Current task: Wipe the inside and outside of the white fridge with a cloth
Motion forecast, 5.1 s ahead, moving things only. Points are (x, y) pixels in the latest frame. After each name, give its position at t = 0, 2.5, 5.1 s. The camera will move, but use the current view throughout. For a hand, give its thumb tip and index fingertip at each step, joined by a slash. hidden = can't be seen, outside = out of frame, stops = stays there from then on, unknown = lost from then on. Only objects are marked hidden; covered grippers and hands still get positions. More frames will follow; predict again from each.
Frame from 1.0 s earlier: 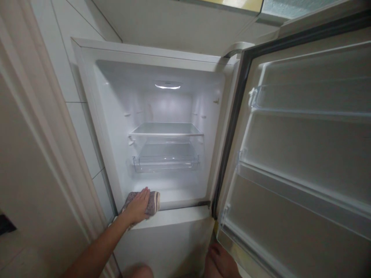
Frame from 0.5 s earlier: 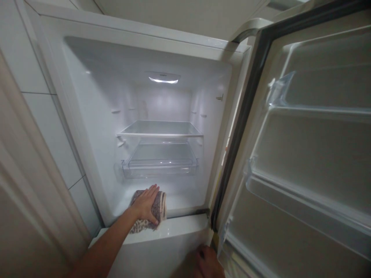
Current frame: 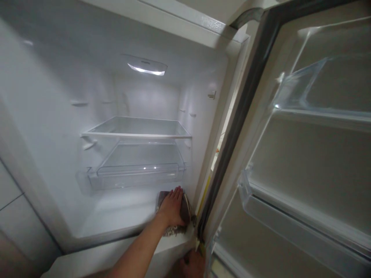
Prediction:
brown and cream patterned cloth: (174, 210) (171, 195) (148, 209)
left hand: (184, 227)/(182, 191) (177, 194)/(175, 190) (151, 208)/(154, 203)

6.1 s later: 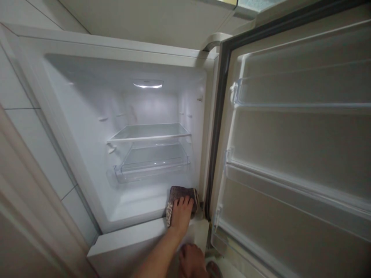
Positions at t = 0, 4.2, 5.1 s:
brown and cream patterned cloth: (182, 204) outside (176, 195)
left hand: (186, 207)/(191, 201) (136, 260)/(158, 252) (133, 224)/(135, 207)
right hand: (183, 252)/(182, 253) (177, 249)/(175, 244) (160, 204)/(164, 189)

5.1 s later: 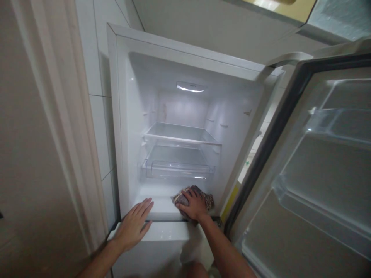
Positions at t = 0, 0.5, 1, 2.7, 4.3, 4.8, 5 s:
brown and cream patterned cloth: (193, 202) (175, 198) (158, 194) (169, 200) (155, 194) (167, 217) (176, 241)
left hand: (149, 220)/(154, 204) (148, 221)/(155, 204) (143, 220)/(151, 208) stops

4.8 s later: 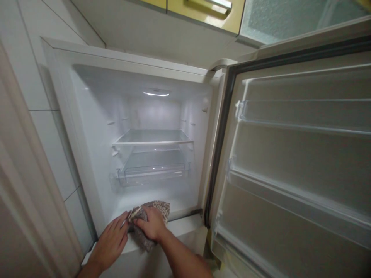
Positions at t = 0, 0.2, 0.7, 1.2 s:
brown and cream patterned cloth: (148, 222) (160, 243) (252, 268) (248, 266)
right hand: (133, 222)/(136, 215) (146, 237)/(145, 228) outside/(247, 246) (244, 252)/(229, 224)

